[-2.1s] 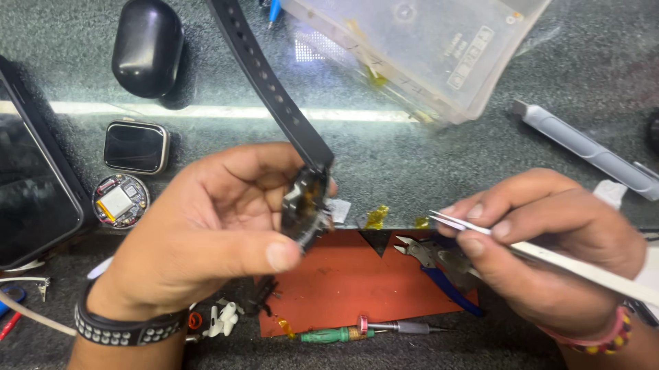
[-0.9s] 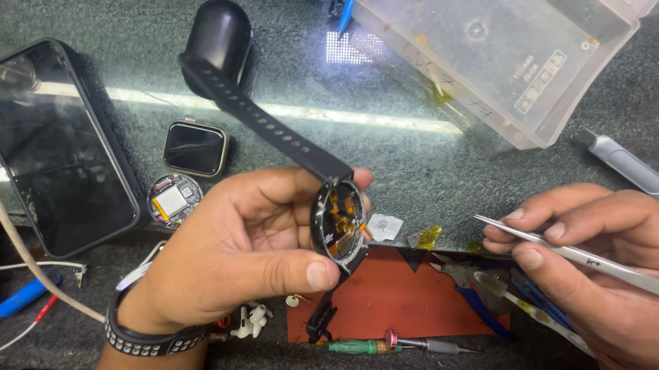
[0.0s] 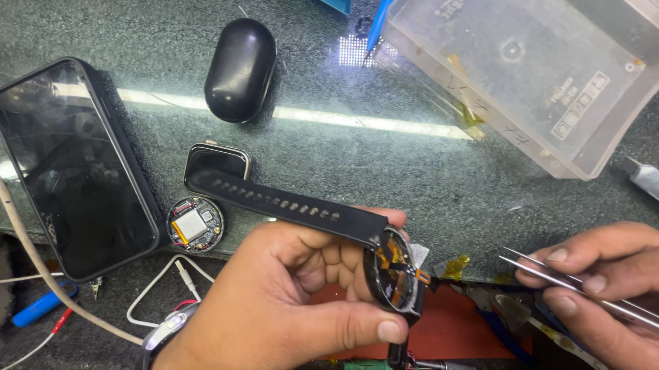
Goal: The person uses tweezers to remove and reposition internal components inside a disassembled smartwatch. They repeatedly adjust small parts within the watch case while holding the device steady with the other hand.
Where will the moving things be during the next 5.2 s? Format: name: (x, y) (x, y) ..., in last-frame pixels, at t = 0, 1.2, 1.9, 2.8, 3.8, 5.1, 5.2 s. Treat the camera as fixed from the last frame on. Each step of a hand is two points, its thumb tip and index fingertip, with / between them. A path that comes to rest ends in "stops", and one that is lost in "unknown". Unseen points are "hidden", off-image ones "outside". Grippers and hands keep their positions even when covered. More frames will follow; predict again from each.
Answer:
round smartwatch with black strap: (393, 269) (409, 277) (433, 284) (438, 282) (436, 282) (427, 285) (427, 286)
metal tweezers: (597, 295) (591, 285) (552, 297) (554, 297) (552, 298) (538, 309) (538, 307)
square strapless smartwatch: (217, 168) (217, 168) (225, 161) (238, 149) stops
left hand: (392, 329)/(407, 227) (410, 330)/(426, 248) (429, 338)/(437, 257) (438, 334)/(443, 254) (438, 336)/(442, 253) (429, 348)/(445, 255) (426, 350)/(443, 257)
right hand: (558, 288)/(594, 271) (563, 287)/(598, 265) (489, 292)/(529, 271) (495, 289)/(530, 271) (497, 286)/(530, 273) (481, 281)/(492, 269) (479, 285)/(507, 272)

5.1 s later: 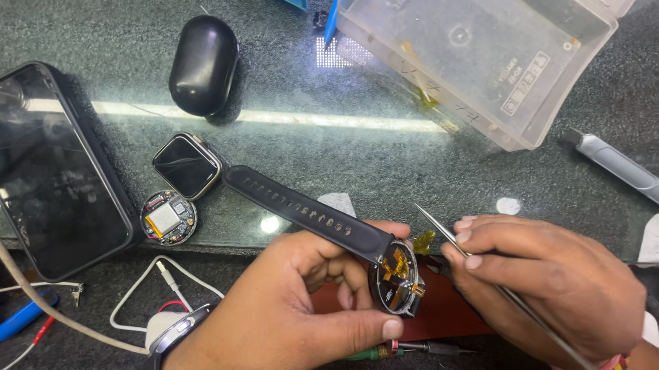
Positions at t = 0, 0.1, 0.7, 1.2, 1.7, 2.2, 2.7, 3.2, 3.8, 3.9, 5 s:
round smartwatch with black strap: (395, 275) (395, 276) (396, 270) (420, 306) (423, 305) (430, 319) (435, 320) (434, 318) (437, 316) (439, 324) (445, 339)
metal tweezers: (502, 289) (500, 288) (545, 287) (515, 289) (513, 287) (512, 289) (517, 291) (518, 291) (523, 290) (523, 289) (520, 299)
left hand: (397, 336)/(413, 244) (395, 338)/(411, 246) (394, 325)/(413, 233) (404, 361)/(442, 273) (408, 361)/(439, 268) (406, 356)/(442, 274) (406, 367)/(448, 276) (417, 364)/(450, 271) (422, 367)/(449, 273) (417, 364)/(450, 282) (431, 339)/(444, 316)
right hand: (451, 266)/(459, 255) (447, 270)/(470, 257) (484, 250)/(512, 250) (451, 297)/(461, 264) (451, 299)/(451, 266) (459, 306)/(454, 274) (469, 314)/(459, 274) (466, 302)/(456, 272) (465, 300)/(462, 274) (469, 307)/(465, 282) (453, 320)/(464, 310)

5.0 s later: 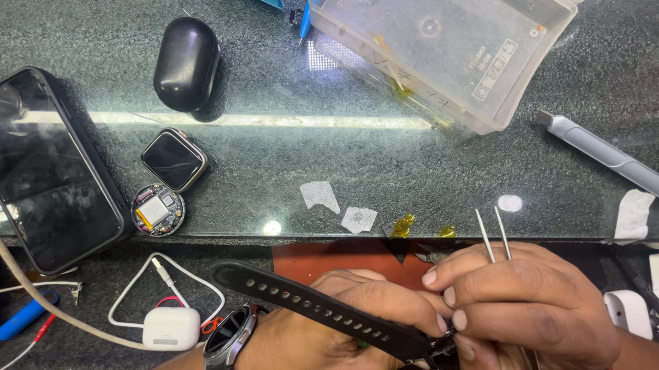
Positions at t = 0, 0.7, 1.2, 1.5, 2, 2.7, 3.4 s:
round smartwatch with black strap: (438, 347) (435, 335) (431, 323) (428, 325) (378, 277) (378, 292) (390, 309)
metal tweezers: (513, 303) (504, 295) (508, 291) (506, 290) (548, 278) (526, 264) (453, 241)
left hand: (423, 347)/(436, 323) (409, 352)/(436, 302) outside/(443, 283) outside/(440, 279) (385, 336)/(394, 239) (380, 352)/(392, 257) outside/(402, 272)
right hand: (445, 327)/(456, 316) (444, 307)/(453, 295) (456, 299)/(451, 278) (456, 302)/(450, 278) (489, 272)/(517, 267) (455, 246)/(469, 239) (410, 235)/(385, 197)

